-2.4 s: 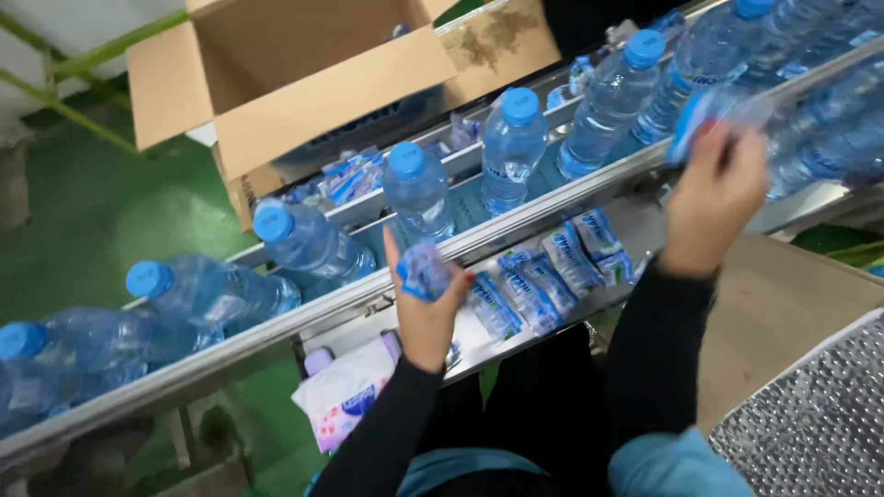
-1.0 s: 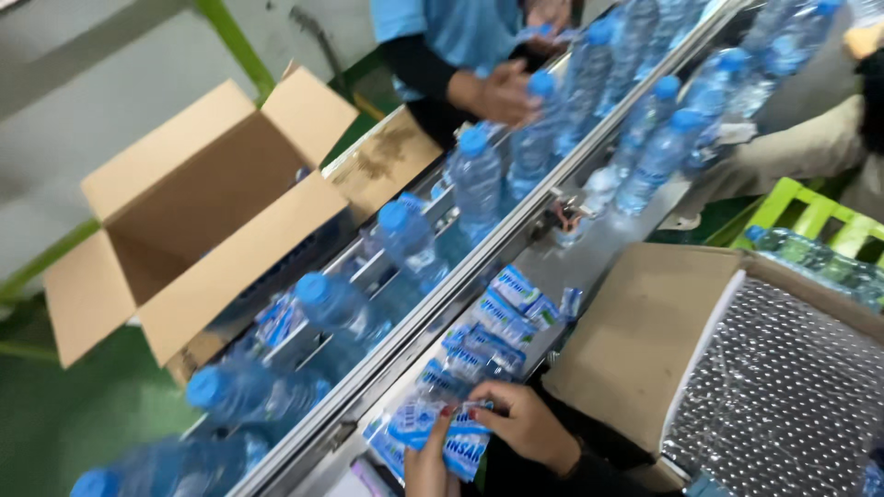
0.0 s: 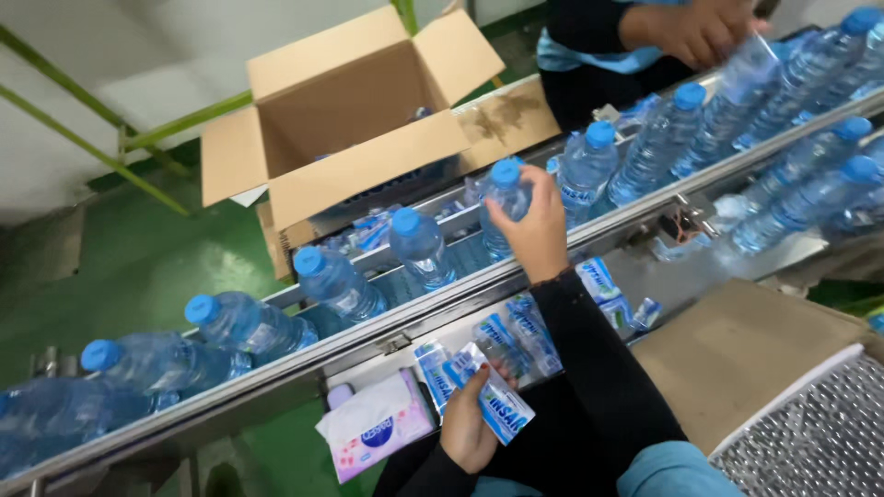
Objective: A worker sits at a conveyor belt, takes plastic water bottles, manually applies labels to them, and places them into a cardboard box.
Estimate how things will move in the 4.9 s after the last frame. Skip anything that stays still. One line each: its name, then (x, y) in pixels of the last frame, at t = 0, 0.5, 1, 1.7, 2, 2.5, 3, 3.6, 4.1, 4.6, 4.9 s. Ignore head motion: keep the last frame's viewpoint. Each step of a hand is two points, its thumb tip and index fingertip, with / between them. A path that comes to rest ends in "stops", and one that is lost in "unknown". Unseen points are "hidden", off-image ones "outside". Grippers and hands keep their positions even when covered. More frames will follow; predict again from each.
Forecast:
stack of blue bottle labels: (490, 393) (479, 415) outside (374, 484) (391, 454) (404, 417) (455, 401) (433, 401) (453, 392) stops
blue sleeve label: hidden hidden hidden hidden (529, 192) (426, 247) (369, 290) (369, 290) hidden hidden hidden
blue sleeve label: hidden hidden hidden hidden hidden hidden (542, 282) (461, 240) (461, 240) hidden hidden
blue sleeve label: hidden hidden hidden hidden hidden hidden hidden hidden (572, 217) (418, 288) (418, 288)
left hand: (487, 375)/(498, 369) (500, 394)/(493, 382) outside/(371, 454) (372, 470)/(360, 455) (394, 446)/(394, 425) (413, 399)/(401, 393) (458, 385)/(457, 370) (443, 379)/(432, 375) (457, 383)/(461, 367) (466, 373)/(456, 366) (467, 373)/(457, 364)
right hand: (492, 208)/(520, 183) (537, 442)/(549, 395) (395, 466)/(403, 449) (422, 443)/(414, 438) (540, 201)/(541, 215) (427, 281)/(472, 217) (588, 255)/(584, 281) (481, 285)/(519, 243) (654, 159)/(654, 165) (513, 237)/(590, 194) (482, 399)/(484, 394)

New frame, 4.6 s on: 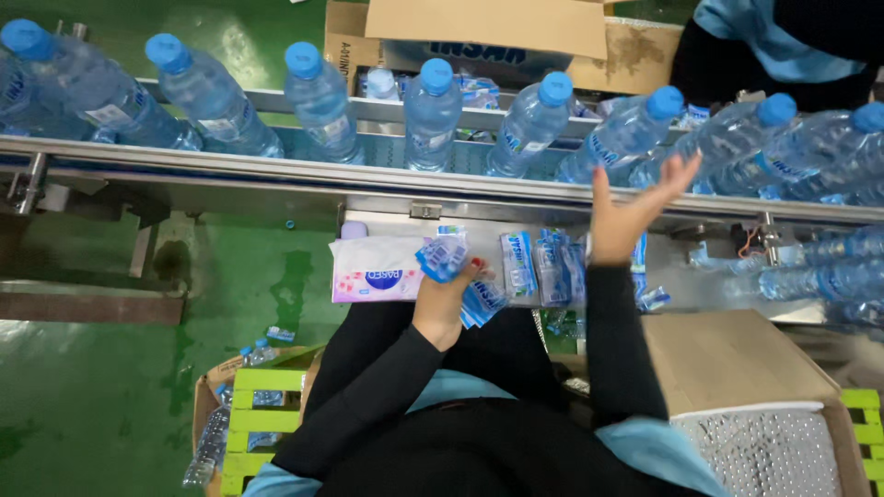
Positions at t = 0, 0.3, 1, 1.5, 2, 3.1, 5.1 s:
stack of blue bottle labels: (461, 277) (462, 279) (461, 279) (455, 279) (471, 183) (432, 247) (389, 361)
blue sleeve label: hidden hidden (614, 131) (525, 148) hidden hidden hidden
left hand: (481, 268)/(472, 258) (481, 268)/(471, 257) (473, 272)/(477, 262) (486, 271)/(474, 259) (505, 198)/(446, 141) (459, 236)/(457, 231) (388, 370)/(391, 356)
right hand: (598, 168)/(702, 164) (489, 295)/(493, 291) (595, 133)/(660, 116) (486, 288)/(488, 282) (726, 118)/(725, 132) (469, 264)/(472, 254) unknown

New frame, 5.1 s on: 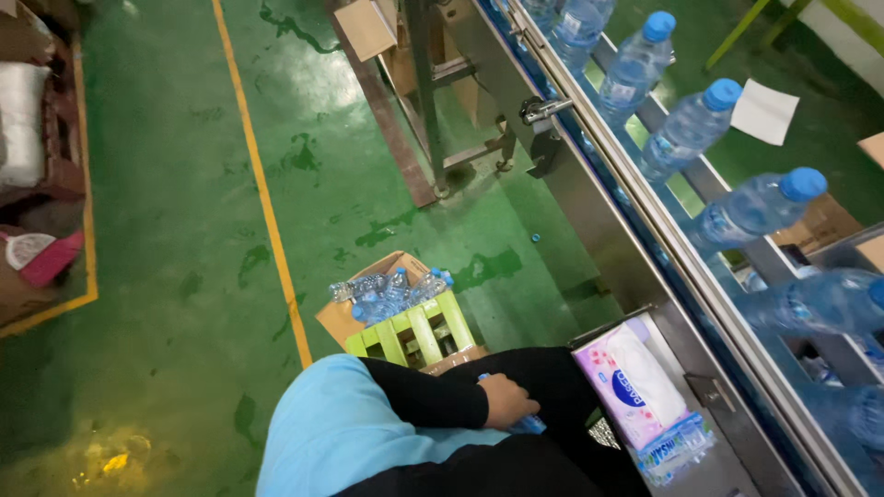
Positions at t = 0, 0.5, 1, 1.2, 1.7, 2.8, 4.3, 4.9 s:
stack of blue bottle labels: (526, 420) (563, 371) (562, 363) (577, 377) (561, 349) (643, 433) (642, 394) (626, 378)
left hand: (520, 424)/(531, 419) (556, 372)/(556, 376) (567, 383)/(564, 370) (567, 383)/(569, 381) (571, 382)/(564, 366) (663, 444)/(667, 430) (661, 399)/(664, 387) (645, 374)/(654, 376)

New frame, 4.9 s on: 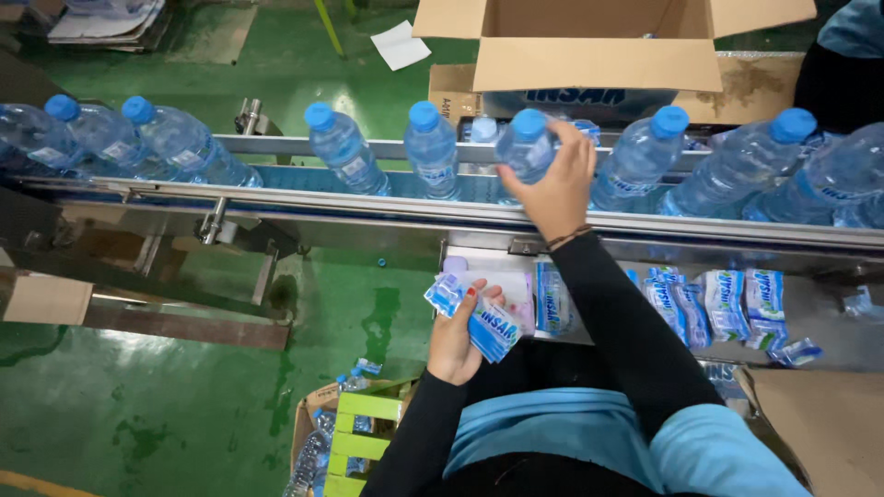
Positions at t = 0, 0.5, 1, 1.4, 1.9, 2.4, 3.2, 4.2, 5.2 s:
stack of blue bottle labels: (474, 315) (451, 304) (492, 308) (473, 312) (505, 313) (496, 314) (518, 326) (514, 321) (520, 329)
blue sleeve label: (528, 155) (461, 173) (461, 173) hidden hidden hidden hidden hidden hidden
blue sleeve label: hidden hidden (620, 115) (538, 180) (538, 180) hidden hidden hidden hidden
blue sleeve label: hidden hidden hidden hidden (732, 183) (610, 170) hidden hidden hidden
left hand: (477, 301)/(486, 291) (462, 292)/(457, 289) (496, 296)/(501, 287) (484, 297)/(484, 288) (511, 304)/(516, 287) (505, 303)/(507, 292) (520, 317)/(524, 301) (519, 314)/(522, 298) (533, 319)/(529, 311)
right hand: (505, 175)/(551, 138) (476, 318)/(485, 304) (629, 143)/(633, 155) (533, 223)/(596, 177) (765, 200)/(745, 213) (592, 189)/(680, 145) (816, 151)/(818, 159) (804, 169)/(780, 177) (704, 282)/(682, 280)

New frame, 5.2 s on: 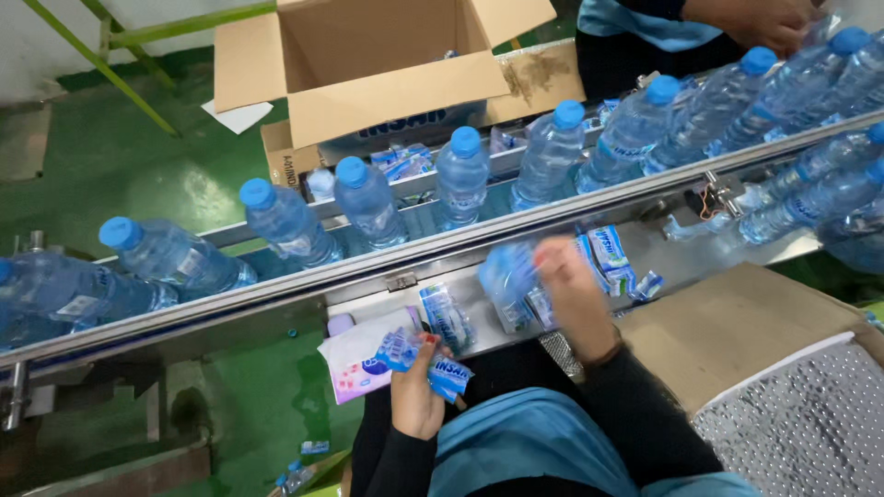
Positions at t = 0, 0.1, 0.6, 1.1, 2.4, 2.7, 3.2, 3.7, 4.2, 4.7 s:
stack of blue bottle labels: (423, 364) (418, 367) (414, 371) (407, 370) (413, 370) (432, 370) (439, 363) (441, 359) (431, 359) (421, 355)
blue sleeve label: (508, 273) (562, 210) (490, 141) (420, 204) hidden hidden hidden hidden hidden hidden
blue sleeve label: hidden hidden hidden hidden hidden (506, 302) (622, 134) (554, 166) hidden hidden
blue sleeve label: hidden hidden hidden hidden hidden hidden hidden (475, 323) (688, 99) hidden
left hand: (431, 349)/(426, 342) (429, 351)/(425, 346) (421, 355)/(421, 350) (408, 366)/(408, 343) (421, 349)/(408, 342) (432, 348)/(437, 341) (446, 347)/(448, 346) (449, 344)/(443, 338) (438, 345)/(436, 335) (428, 334)/(432, 328)
right hand: (551, 265)/(535, 269) (599, 207)/(593, 212) (510, 147)/(515, 152) (442, 233)/(495, 175) (427, 349)/(438, 322) (530, 304)/(526, 303) (604, 136)/(656, 109) (492, 336)/(490, 338) (682, 101)/(696, 114) (550, 280)/(566, 249)

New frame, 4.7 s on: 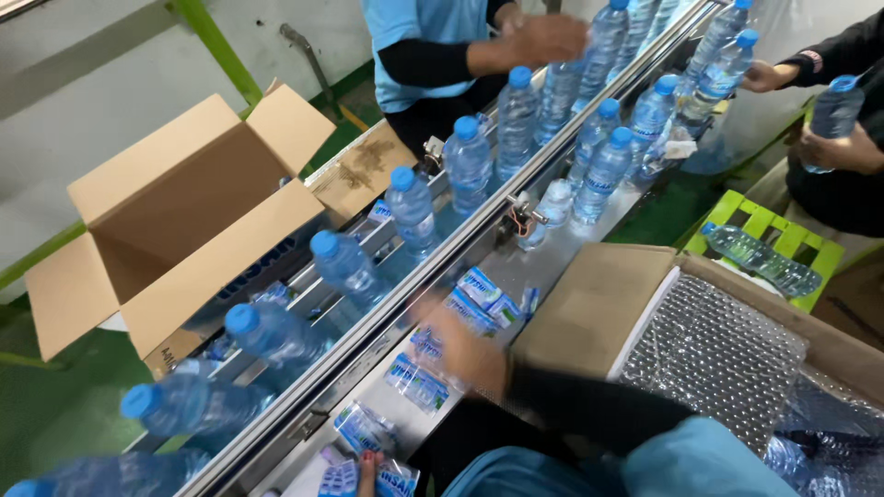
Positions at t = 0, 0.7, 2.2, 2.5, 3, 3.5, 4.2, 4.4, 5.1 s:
stack of blue bottle labels: (367, 478) (371, 470) (390, 495) outside (379, 481) (386, 489) (372, 488) (378, 486) (388, 481)
blue sleeve label: hidden hidden (349, 260) (326, 292) hidden hidden hidden hidden hidden
left hand: (365, 452)/(368, 443) (360, 445)/(367, 439) (388, 476)/(386, 465) (383, 496)/(379, 468) (378, 461)/(374, 444) (379, 472)/(378, 458) (369, 474)/(369, 458) (380, 465)/(381, 459) (373, 466)/(378, 456)
right hand: (415, 360)/(414, 326) (465, 281)/(457, 282) (341, 274)/(348, 221) (327, 318)/(335, 250) (401, 463)/(403, 465) (361, 228)/(372, 237) (368, 472)/(374, 434) (401, 470)/(401, 471) (466, 299)/(461, 306)

